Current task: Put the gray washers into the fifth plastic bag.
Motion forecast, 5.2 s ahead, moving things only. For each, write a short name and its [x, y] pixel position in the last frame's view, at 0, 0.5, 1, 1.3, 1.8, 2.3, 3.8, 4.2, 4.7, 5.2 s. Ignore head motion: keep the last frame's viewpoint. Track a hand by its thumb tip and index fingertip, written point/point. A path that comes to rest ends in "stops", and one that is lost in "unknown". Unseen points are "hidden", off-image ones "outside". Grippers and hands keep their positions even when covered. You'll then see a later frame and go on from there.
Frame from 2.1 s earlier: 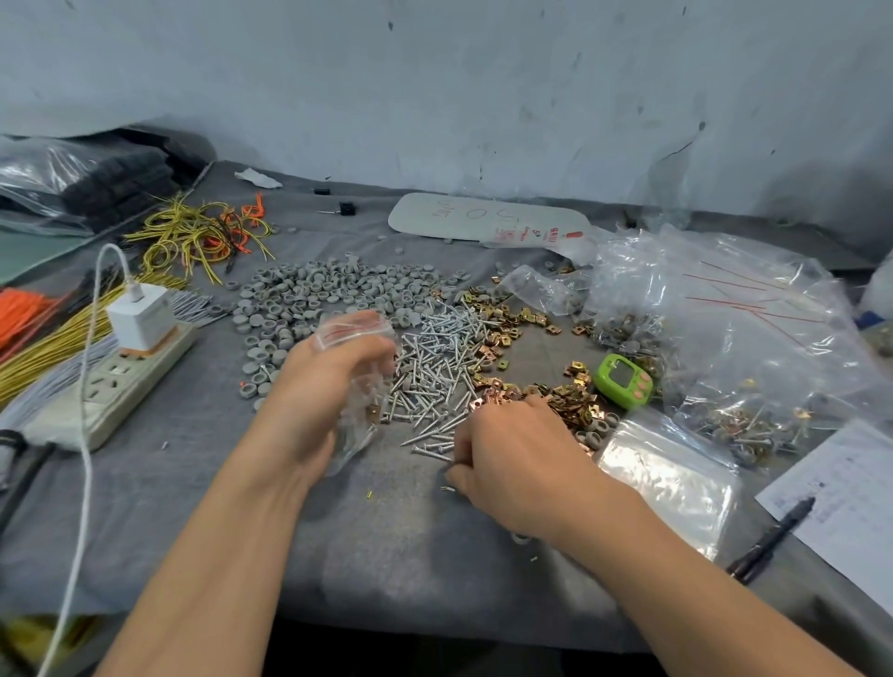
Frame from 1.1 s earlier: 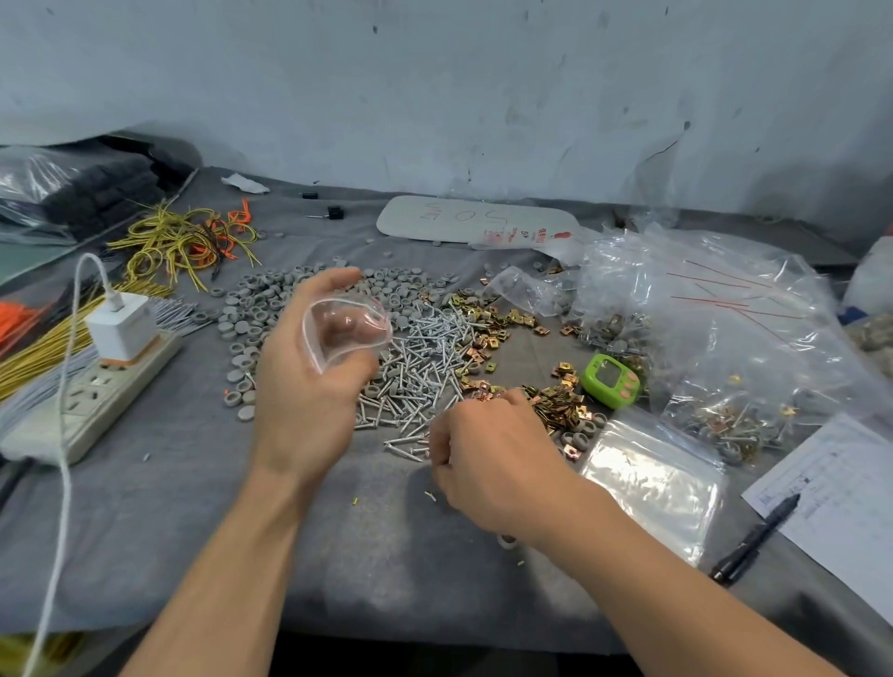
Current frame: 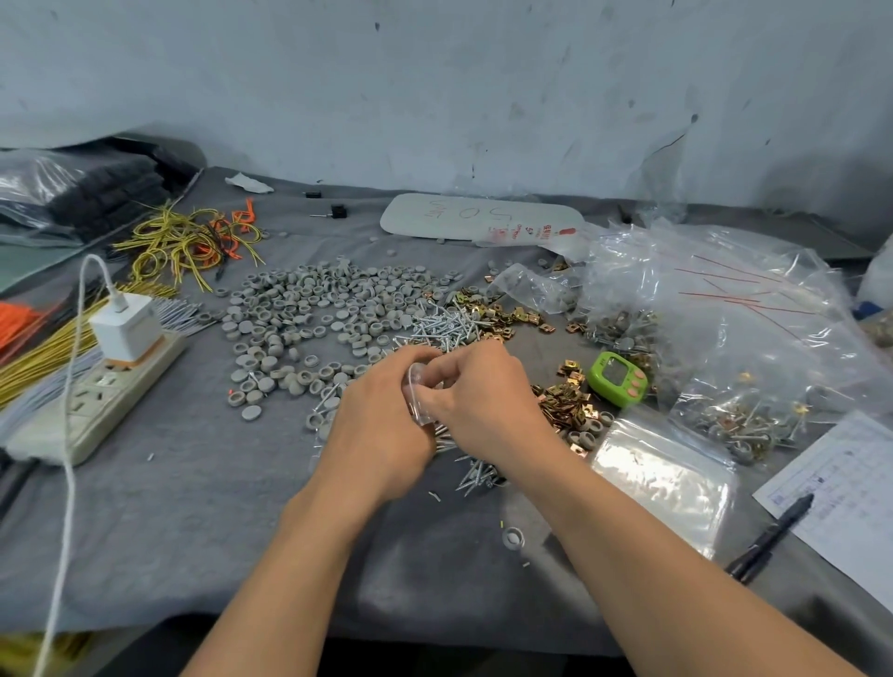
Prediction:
small clear zip bag: [416, 398] [393, 365] [439, 384] [452, 391] [483, 400] [461, 380] [471, 402] [450, 382] stops
left hand: [424, 411]/[445, 361] [409, 387]/[405, 309] [448, 417]/[451, 318] [453, 423]/[468, 327] [486, 412]/[509, 340] [462, 391]/[474, 323] [475, 431]/[490, 336] [455, 406]/[459, 328] stops
right hand: [407, 386]/[412, 398] [550, 385]/[536, 392] [572, 458]/[581, 448] [595, 422]/[583, 434] [485, 401]/[480, 401] [550, 418]/[535, 411] [483, 408]/[474, 395] [541, 367]/[526, 362] [535, 433]/[536, 434] [590, 399]/[544, 389]

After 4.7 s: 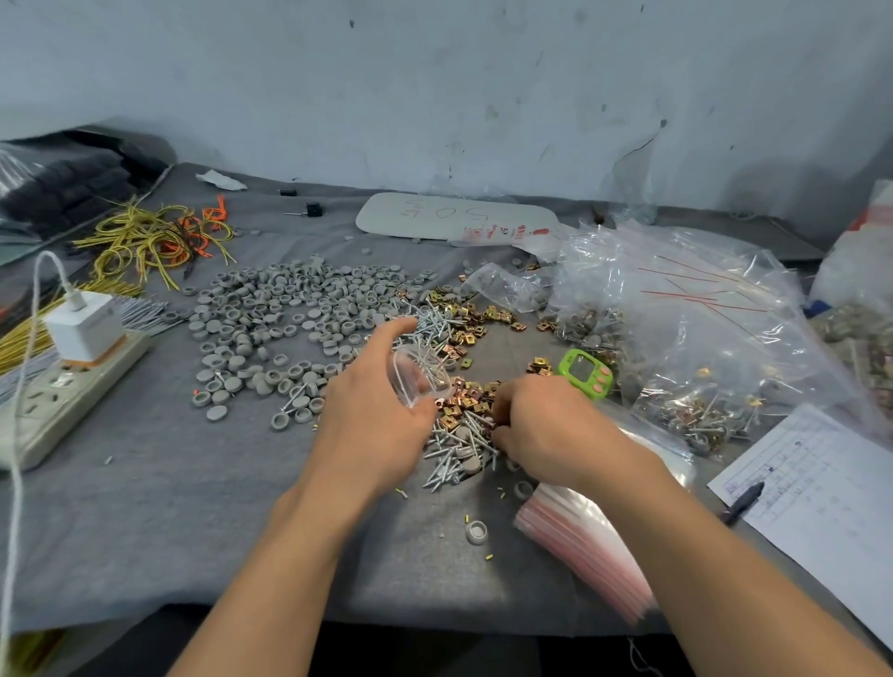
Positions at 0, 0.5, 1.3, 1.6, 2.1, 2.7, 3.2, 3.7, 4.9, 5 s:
small clear zip bag: [416, 377] [414, 381] [428, 388] [435, 397] [416, 381] [417, 379] [432, 389] [423, 397] [408, 406] [407, 408]
left hand: [422, 400]/[424, 320] [424, 403]/[426, 324] [433, 406]/[437, 328] [444, 414]/[452, 336] [437, 401]/[433, 334] [444, 398]/[434, 329] [450, 410]/[447, 336] [439, 422]/[453, 342] [391, 352]/[382, 343] [385, 349]/[378, 344]
right hand: [503, 429]/[504, 430] [556, 395]/[512, 386] [494, 393]/[489, 386] [453, 396]/[461, 382] [488, 360]/[478, 353] [540, 414]/[529, 404] [467, 388]/[473, 384] [422, 401]/[421, 389] [454, 355]/[457, 357] [457, 358]/[459, 360]

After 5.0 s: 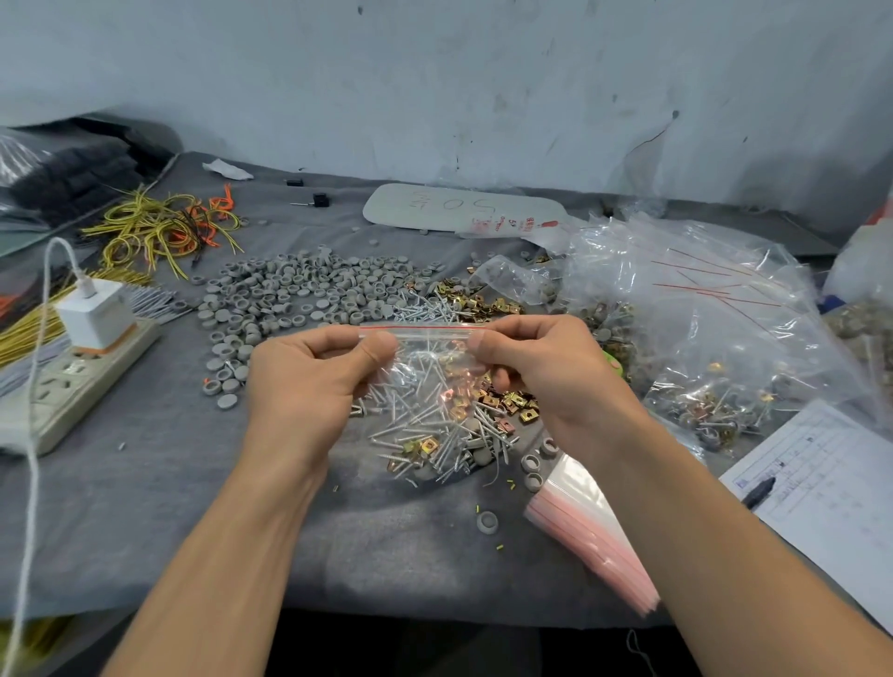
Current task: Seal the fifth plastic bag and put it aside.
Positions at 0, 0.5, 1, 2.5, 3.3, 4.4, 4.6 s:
small clear zip bag: [419, 398] [420, 407] [415, 414] [411, 411] [408, 416] stops
left hand: [398, 339]/[390, 333] [398, 346]/[400, 346] [420, 353]/[418, 340] [412, 362]/[405, 330] [402, 360]/[390, 325] [393, 367]/[388, 359] [394, 364]/[390, 352]
right hand: [468, 349]/[471, 351] [443, 355]/[445, 355] [426, 355]/[425, 363] [425, 358]/[423, 355] [414, 363]/[422, 361] [413, 369]/[408, 368] [410, 365]/[406, 367]

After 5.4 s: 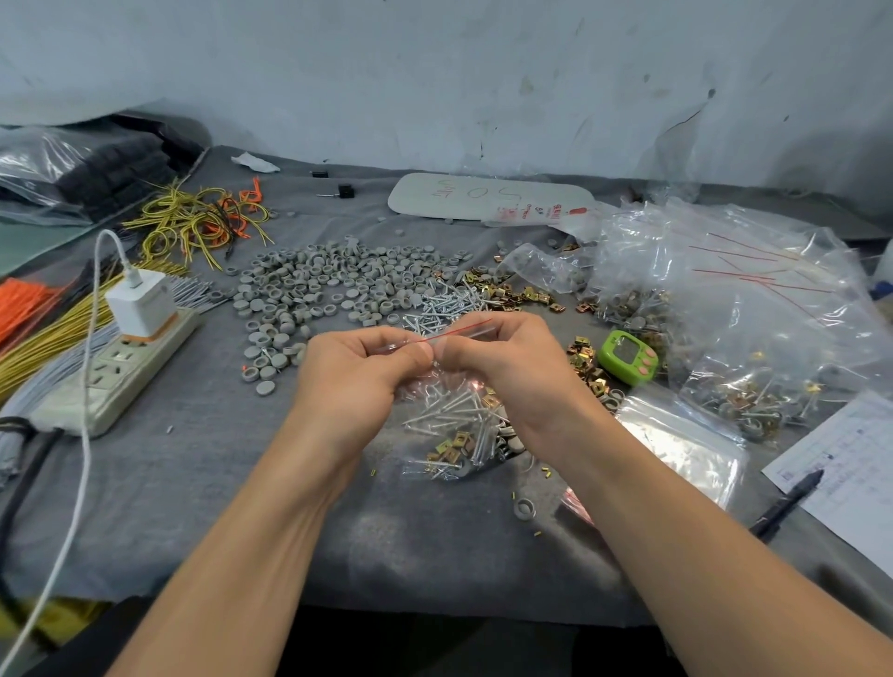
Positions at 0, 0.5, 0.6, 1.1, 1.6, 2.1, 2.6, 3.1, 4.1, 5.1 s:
small clear zip bag: [444, 412] [444, 407] [445, 405] [443, 405] [443, 405] [444, 400] [445, 394] [445, 396] [446, 407] [450, 407]
left hand: [430, 356]/[434, 353] [426, 347]/[424, 346] [425, 344]/[421, 346] [407, 350]/[406, 357] [419, 358]/[409, 353] [414, 362]/[418, 361] [406, 340]/[406, 349] [406, 341]/[402, 346] [434, 347]/[434, 344] [445, 346]/[446, 341]
right hand: [430, 360]/[426, 354] [438, 354]/[438, 347] [437, 350]/[437, 347] [452, 347]/[451, 348] [456, 345]/[454, 346] [464, 341]/[465, 339] [467, 338]/[472, 340] [475, 337]/[473, 337] [433, 351]/[430, 347] [456, 355]/[454, 357]

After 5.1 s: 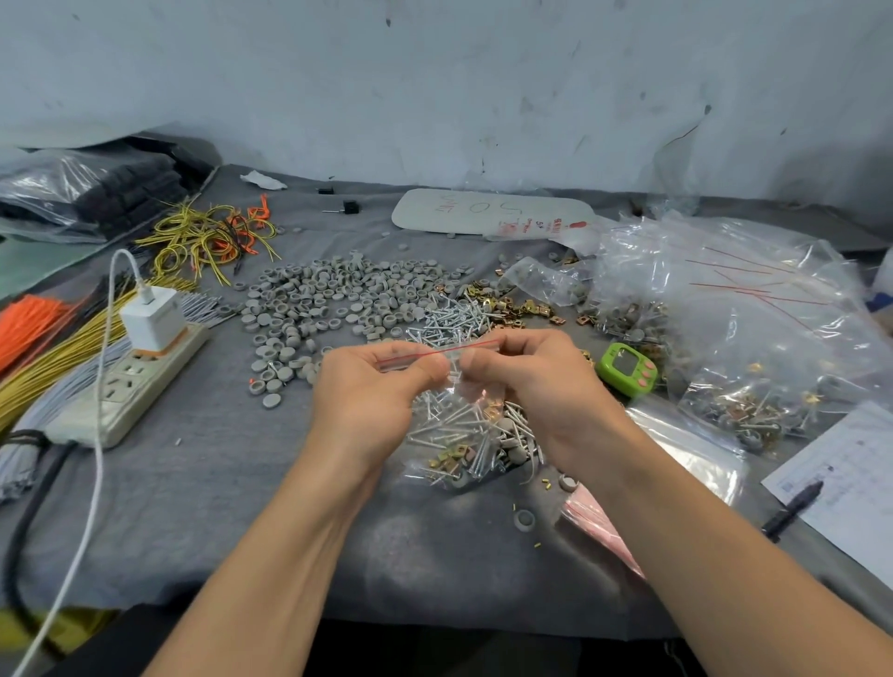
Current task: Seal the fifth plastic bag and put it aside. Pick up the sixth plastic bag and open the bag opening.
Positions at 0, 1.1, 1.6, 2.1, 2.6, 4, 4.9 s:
small clear zip bag: [451, 419] [676, 358] [746, 360] stops
small clear zip bag: hidden hidden [683, 482] [676, 491] [667, 403] [417, 285] [514, 340]
stack of empty zip bags: [677, 468] [677, 468] [713, 506] [691, 522] [672, 516] [656, 510] [674, 493]
left hand: [447, 360]/[447, 355] [677, 378]/[655, 332] [720, 550]/[710, 476] [676, 499]/[683, 500] [655, 426]/[667, 388] [397, 315]/[411, 303] [493, 376]/[520, 371]
right hand: [457, 368]/[455, 370] [706, 339]/[703, 335] [737, 432]/[686, 390] [691, 476]/[674, 471] [712, 394]/[699, 406] [729, 516]/[685, 503] [491, 370]/[486, 374]

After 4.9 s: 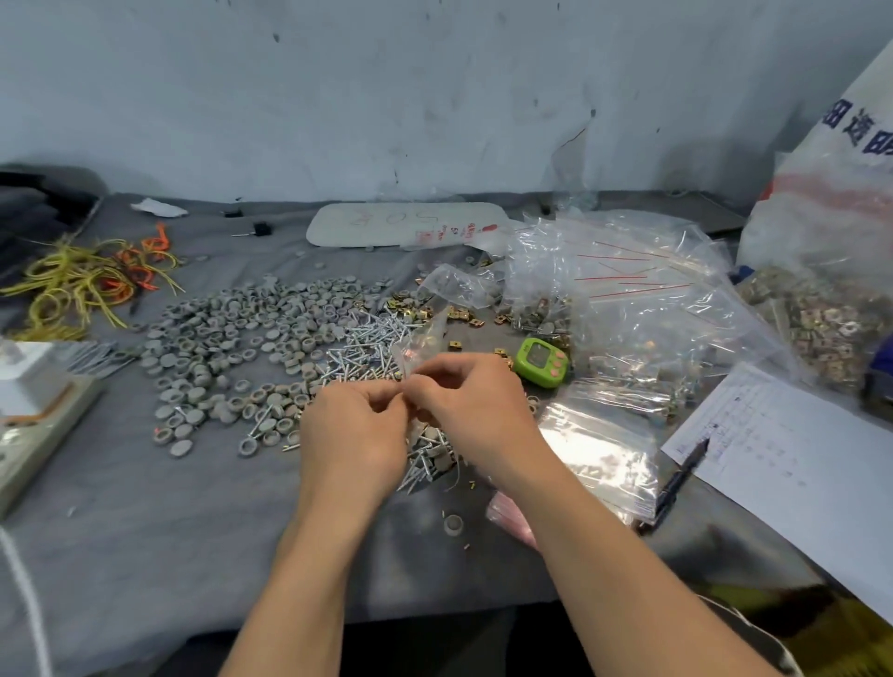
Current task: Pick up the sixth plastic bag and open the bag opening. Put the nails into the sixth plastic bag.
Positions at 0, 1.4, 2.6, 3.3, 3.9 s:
small clear zip bag: [423, 352] [340, 387] [260, 372] [243, 437] [250, 454]
left hand: [409, 389]/[431, 382] [306, 415]/[293, 362] [356, 448]/[347, 378] [300, 475]/[311, 385] [327, 451]/[315, 398]
right hand: [405, 384]/[401, 388] [377, 386]/[366, 399] [336, 408]/[319, 421] [330, 446]/[301, 421] [403, 426]/[381, 427]

